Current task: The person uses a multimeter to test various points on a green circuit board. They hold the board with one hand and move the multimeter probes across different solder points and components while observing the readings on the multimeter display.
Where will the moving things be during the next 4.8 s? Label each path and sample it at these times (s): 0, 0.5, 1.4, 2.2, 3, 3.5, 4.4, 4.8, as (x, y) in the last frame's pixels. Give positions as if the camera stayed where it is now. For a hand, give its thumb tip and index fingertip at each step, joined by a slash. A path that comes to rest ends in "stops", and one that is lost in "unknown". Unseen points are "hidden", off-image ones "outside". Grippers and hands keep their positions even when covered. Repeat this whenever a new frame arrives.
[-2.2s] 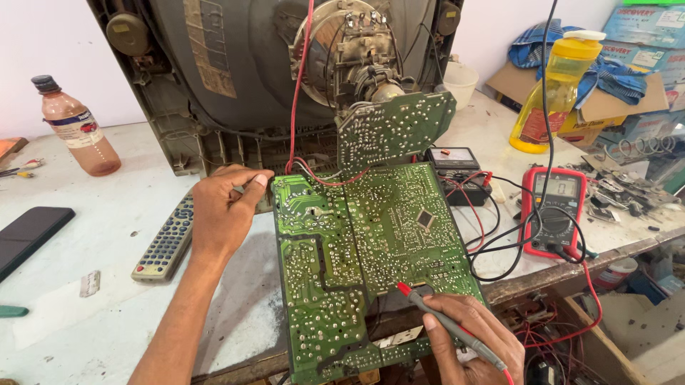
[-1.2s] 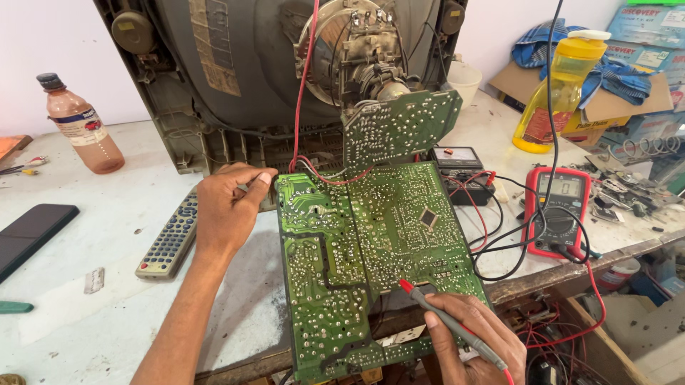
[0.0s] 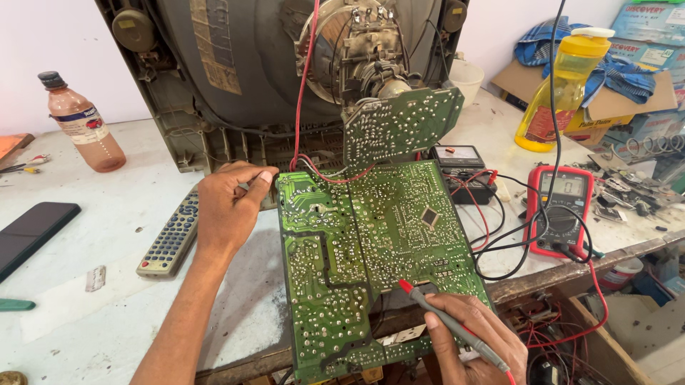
red and grey multimeter probe: (453, 324) (452, 322) (440, 323) (438, 321) (438, 314) stops
right hand: (432, 311)/(436, 298) (431, 309)/(434, 295) (419, 310)/(423, 295) (416, 308)/(421, 293) (416, 301)/(422, 287) (413, 305)/(421, 291) (418, 303)/(423, 289) (419, 302)/(424, 288)

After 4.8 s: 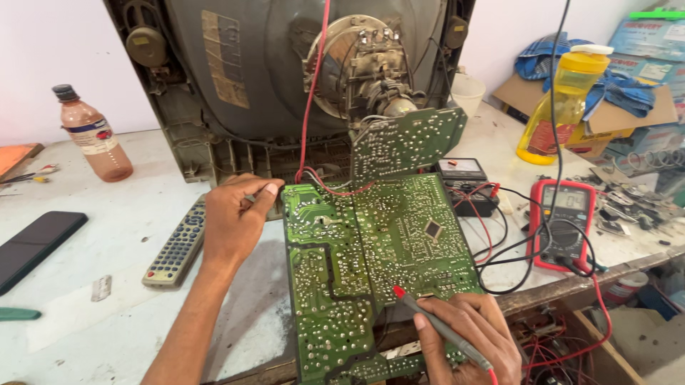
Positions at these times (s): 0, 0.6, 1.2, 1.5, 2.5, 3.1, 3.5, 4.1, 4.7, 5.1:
red and grey multimeter probe: (442, 327) (441, 328) (442, 327) (442, 327) (448, 329) (441, 331) (450, 336) (461, 324) (458, 314) (467, 294)
right hand: (423, 313)/(427, 299) (421, 317)/(426, 303) (422, 314)/(427, 303) (423, 314)/(427, 301) (429, 314)/(434, 295) (429, 321)/(428, 298) (433, 321)/(437, 304) (446, 309)/(451, 293) (441, 299)/(449, 281) (443, 283)/(443, 272)

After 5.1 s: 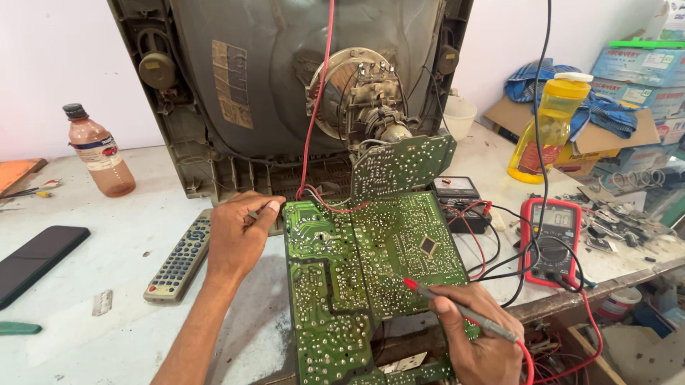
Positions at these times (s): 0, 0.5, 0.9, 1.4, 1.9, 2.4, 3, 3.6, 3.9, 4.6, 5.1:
red and grey multimeter probe: (461, 309) (442, 315) (435, 314) (425, 314) stops
right hand: (437, 298)/(438, 288) (422, 303)/(424, 290) (417, 303)/(418, 292) (407, 302)/(409, 290) stops

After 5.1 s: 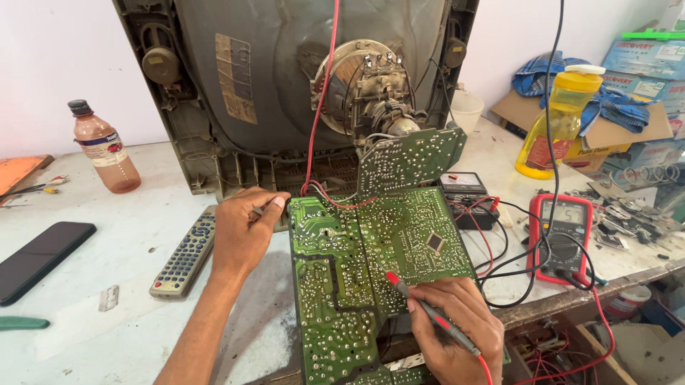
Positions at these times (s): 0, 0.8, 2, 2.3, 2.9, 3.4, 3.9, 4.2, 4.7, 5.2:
red and grey multimeter probe: (432, 312) (430, 311) (426, 299) (426, 298) (423, 298) (424, 298) (423, 299) stops
right hand: (415, 300)/(416, 289) (413, 298)/(414, 288) (405, 286)/(406, 274) (405, 284)/(406, 274) (404, 286)/(405, 275) (404, 288)/(405, 276) (404, 286)/(404, 274) (399, 289)/(402, 276) stops

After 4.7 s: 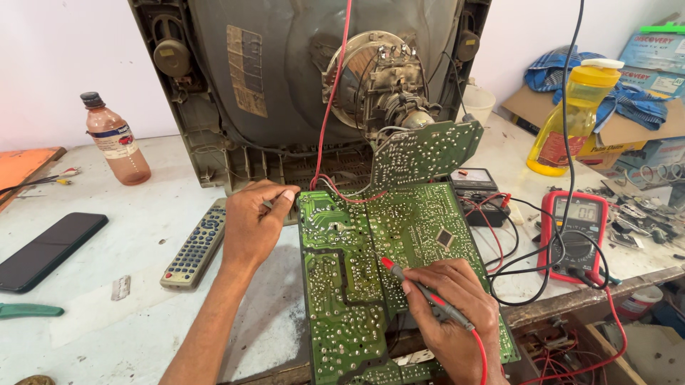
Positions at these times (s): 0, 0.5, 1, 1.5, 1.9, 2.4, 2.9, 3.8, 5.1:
red and grey multimeter probe: (428, 293) (428, 293) (429, 292) (430, 297) (429, 298) (430, 301) (431, 303) (430, 303) (459, 327)
right hand: (407, 284)/(409, 271) (408, 282)/(410, 270) (408, 284)/(410, 270) (409, 284)/(411, 273) (409, 285)/(410, 275) (411, 288)/(410, 279) (411, 290)/(410, 281) (411, 291)/(409, 283) (434, 307)/(438, 295)

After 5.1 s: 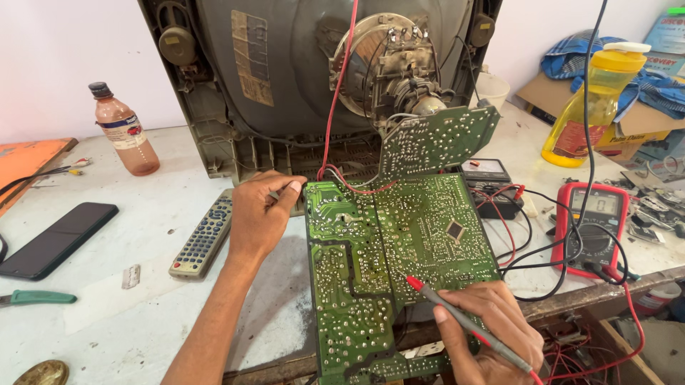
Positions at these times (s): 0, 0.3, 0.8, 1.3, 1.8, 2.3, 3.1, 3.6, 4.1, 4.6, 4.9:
red and grey multimeter probe: (469, 323) (487, 331) (508, 328) (508, 339) (522, 328) (548, 319) (531, 319) (531, 313) stops
right hand: (443, 302)/(448, 290) (460, 307)/(464, 301) (481, 305)/(479, 297) (480, 313)/(478, 305) (495, 306)/(492, 298) (521, 298)/(516, 295) (504, 304)/(498, 303) (506, 298)/(496, 292) stops

